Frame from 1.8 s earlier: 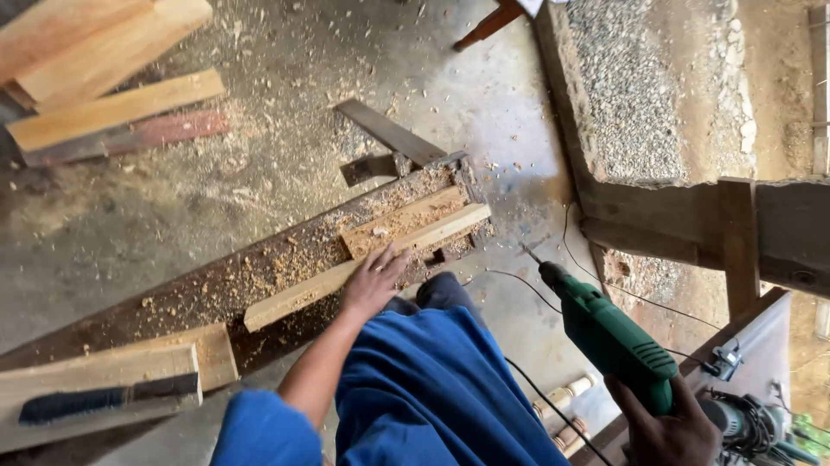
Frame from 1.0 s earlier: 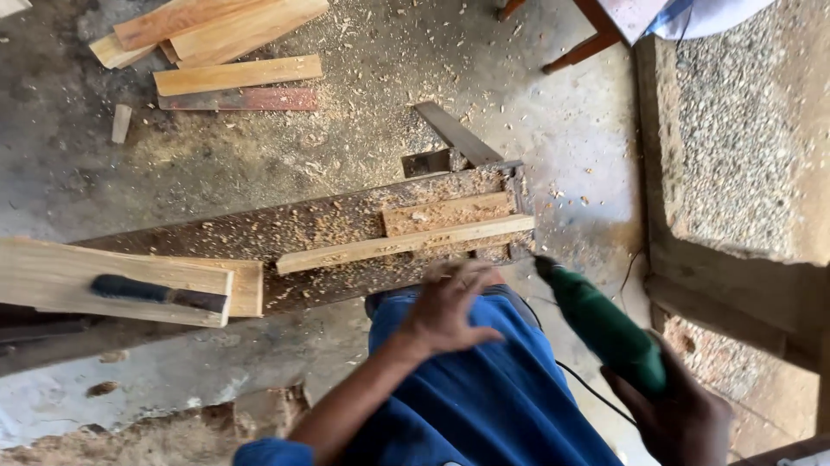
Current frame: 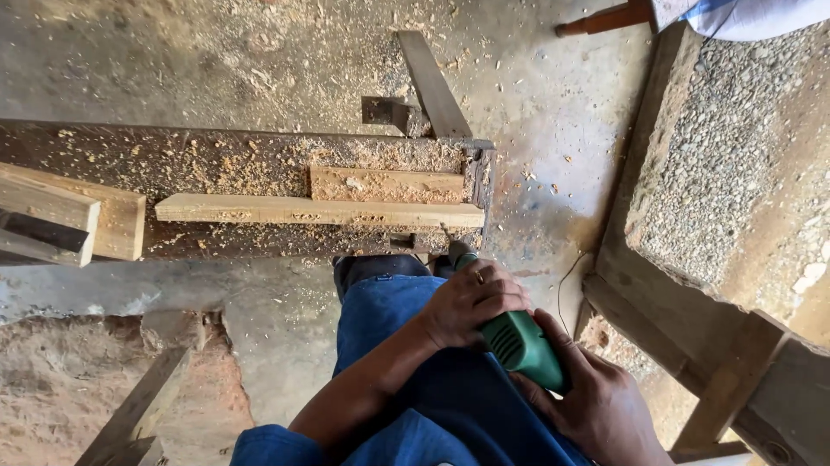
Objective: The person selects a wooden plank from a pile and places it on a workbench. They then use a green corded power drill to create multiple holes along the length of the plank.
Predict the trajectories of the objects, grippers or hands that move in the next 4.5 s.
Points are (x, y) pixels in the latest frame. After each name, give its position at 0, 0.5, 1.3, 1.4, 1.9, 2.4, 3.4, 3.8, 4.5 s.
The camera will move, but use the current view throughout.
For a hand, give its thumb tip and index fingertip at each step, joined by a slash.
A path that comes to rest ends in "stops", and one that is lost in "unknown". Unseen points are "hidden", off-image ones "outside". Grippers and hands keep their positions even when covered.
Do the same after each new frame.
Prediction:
green corded power drill: (510, 330) (505, 326) (508, 321) (509, 322) (504, 313) (506, 308) (495, 308) (499, 313) (501, 311)
left hand: (509, 332)/(525, 304) (508, 328)/(521, 302) (509, 318)/(523, 295) (507, 317)/(523, 294) (509, 315)/(519, 288) (514, 316)/(515, 281) (505, 297)/(504, 280) (506, 308)/(511, 285) (503, 315)/(516, 284)
right hand: (514, 379)/(538, 305) (510, 374)/(531, 300) (513, 369)/(535, 299) (514, 369)/(535, 301) (510, 365)/(531, 291) (506, 356)/(528, 283) stops

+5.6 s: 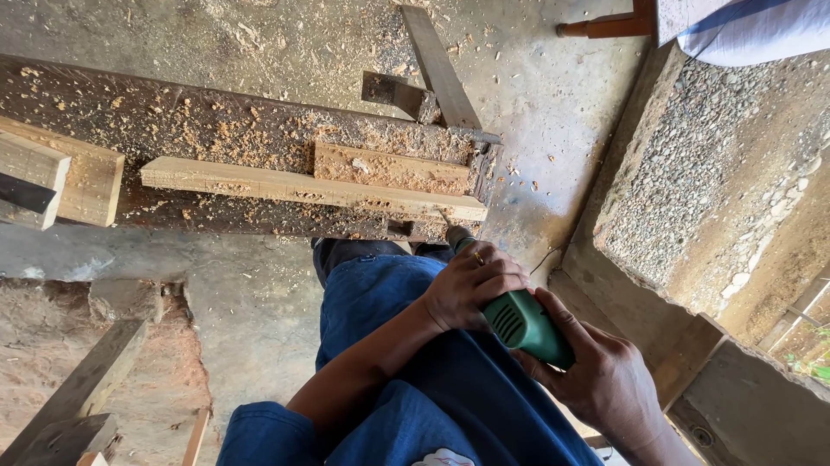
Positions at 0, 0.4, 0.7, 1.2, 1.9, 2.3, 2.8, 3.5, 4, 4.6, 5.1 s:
green corded power drill: (511, 311) (513, 311) (512, 312) (507, 307) (497, 307) (501, 307) (547, 326) (527, 315) (519, 307) (515, 306) (509, 305)
left hand: (508, 330)/(525, 282) (513, 317)/(525, 284) (511, 312)/(524, 284) (508, 305)/(520, 282) (510, 304)/(509, 279) (510, 310)/(511, 278) (528, 323)/(544, 279) (519, 341)/(530, 273) (525, 329)/(530, 279) (523, 325)/(526, 276) (517, 324)/(517, 274)
right hand: (518, 361)/(536, 284) (520, 360)/(536, 286) (521, 359)/(536, 288) (517, 354)/(533, 286) (510, 351)/(522, 285) (507, 349)/(525, 282) (551, 384)/(582, 320) (539, 368)/(569, 301) (525, 358)/(551, 293) (521, 357)/(546, 291) (515, 351)/(538, 286)

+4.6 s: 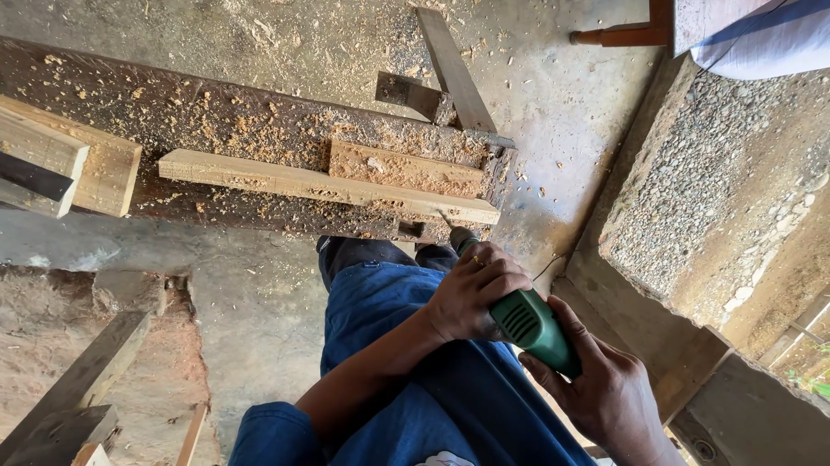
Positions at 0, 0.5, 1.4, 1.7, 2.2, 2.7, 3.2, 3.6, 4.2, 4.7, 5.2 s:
green corded power drill: (520, 312) (513, 311) (505, 307) (499, 302) (504, 302) (522, 317) (520, 314) (519, 313) (515, 309) (518, 314) (537, 314)
left hand: (527, 331)/(531, 283) (521, 330)/(522, 280) (504, 330)/(515, 277) (508, 312)/(505, 274) (515, 311)/(510, 273) (526, 330)/(532, 289) (528, 322)/(530, 285) (530, 330)/(528, 286) (523, 325)/(523, 282) (519, 328)/(525, 285) (539, 340)/(550, 289)
right hand: (524, 363)/(550, 298) (518, 357)/(543, 293) (507, 352)/(536, 295) (503, 346)/(531, 287) (510, 354)/(534, 287) (525, 365)/(551, 298) (525, 359)/(550, 291) (524, 360)/(547, 292) (520, 357)/(545, 294) (521, 358)/(547, 297) (546, 354)/(574, 303)

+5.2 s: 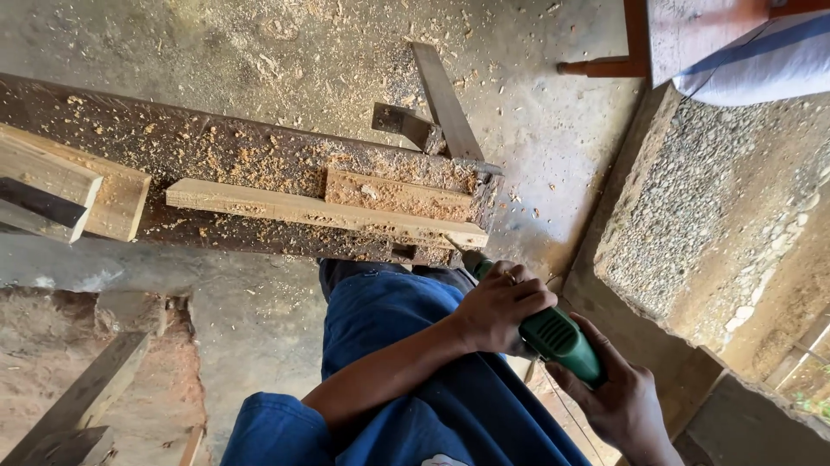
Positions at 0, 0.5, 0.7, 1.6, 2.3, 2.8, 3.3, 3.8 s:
green corded power drill: (541, 325) (540, 316) (540, 313) (539, 299) (538, 297) (535, 299) (530, 300) (528, 292)
left hand: (543, 350)/(552, 300) (535, 336)/(549, 292) (538, 331)/(547, 291) (538, 317)/(547, 276) (540, 315)/(545, 275) (538, 318)/(543, 276) (532, 318)/(538, 280) (524, 315)/(533, 269)
right hand: (550, 365)/(577, 313) (553, 358)/(573, 303) (553, 355)/(571, 300) (552, 341)/(568, 286) (548, 339)/(565, 284) (546, 341)/(565, 286) (541, 341)/(558, 288) (540, 328)/(555, 278)

